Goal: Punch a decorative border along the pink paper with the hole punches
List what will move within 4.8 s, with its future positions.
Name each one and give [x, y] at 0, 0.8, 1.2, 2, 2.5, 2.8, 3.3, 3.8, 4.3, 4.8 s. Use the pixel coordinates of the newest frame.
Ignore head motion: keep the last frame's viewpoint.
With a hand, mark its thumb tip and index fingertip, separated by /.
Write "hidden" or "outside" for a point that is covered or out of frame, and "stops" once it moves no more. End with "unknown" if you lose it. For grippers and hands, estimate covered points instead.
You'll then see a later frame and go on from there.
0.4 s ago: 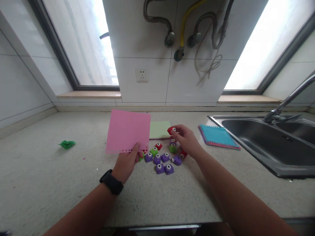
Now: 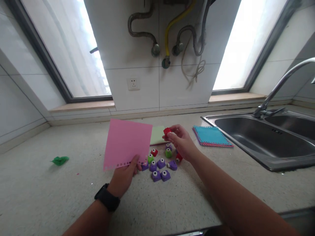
pink paper sheet: [128, 144] [126, 155] [126, 154] [126, 154] [126, 152] [127, 152] [133, 149] [136, 145] [135, 144] [134, 144]
red hole punch: [167, 132] [174, 137] [173, 137] [170, 139] [169, 140] [166, 143] [161, 147] [157, 151] [153, 155] [150, 160]
left hand: [138, 156]/[139, 171] [142, 158]/[142, 173] [142, 157]/[142, 172] [141, 157]/[141, 173] [141, 158]/[140, 173] [142, 158]/[140, 174] [142, 163]/[135, 179] [145, 163]/[141, 173] stops
right hand: [168, 134]/[171, 131] [167, 147]/[171, 135] [167, 146]/[171, 135] [164, 148]/[168, 137] [164, 147]/[166, 138] [162, 150]/[162, 140] [157, 147]/[159, 153] [155, 147]/[159, 156] [150, 152]/[157, 161] [148, 157]/[154, 165]

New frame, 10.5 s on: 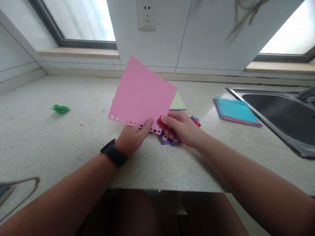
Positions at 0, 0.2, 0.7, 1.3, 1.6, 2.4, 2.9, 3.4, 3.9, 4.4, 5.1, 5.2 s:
pink paper sheet: [142, 97] [142, 97] [141, 100] [138, 100] [141, 100] [155, 107] [156, 106] [155, 105] [155, 105] [151, 101] [139, 92] [139, 91]
red hole punch: [161, 121] [161, 121] [162, 122] [169, 115] [180, 111] [180, 131] [177, 132] [174, 134] [177, 135] stops
green hole punch: hidden hidden hidden hidden [182, 121] [182, 121] [182, 121] [182, 121] [182, 121] [182, 121] [182, 118] [183, 112]
left hand: [152, 120]/[149, 133] [152, 120]/[150, 133] [153, 123]/[150, 134] [154, 122]/[149, 138] [151, 120]/[151, 134] [146, 128]/[154, 126] [146, 126]/[153, 118] [146, 124]/[151, 121] [147, 124]/[150, 125] [153, 125]/[153, 132] [149, 114]/[152, 126] [148, 114]/[151, 126]
right hand: [160, 117]/[163, 126] [159, 117]/[163, 126] [160, 118]/[164, 127] [167, 110]/[168, 119] [180, 106]/[179, 115] [179, 132]/[178, 136] [175, 134]/[178, 136] [175, 130]/[176, 133] [179, 110]/[179, 121] [182, 103]/[180, 114] [183, 118]/[186, 116] [184, 112]/[186, 111]

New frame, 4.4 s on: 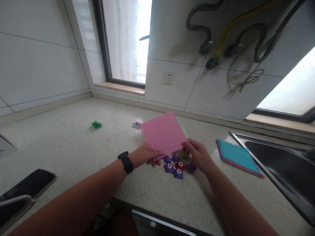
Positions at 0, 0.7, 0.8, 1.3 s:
pink paper sheet: [164, 134] [157, 126] [156, 126] [153, 128]
green hole punch: [185, 155] [186, 152] [187, 147] [197, 135]
left hand: [163, 153]/[161, 159] [161, 144]/[161, 154] stops
right hand: [186, 141]/[184, 149] [186, 152]/[189, 151] [187, 148]/[189, 147] [199, 140]/[203, 135]

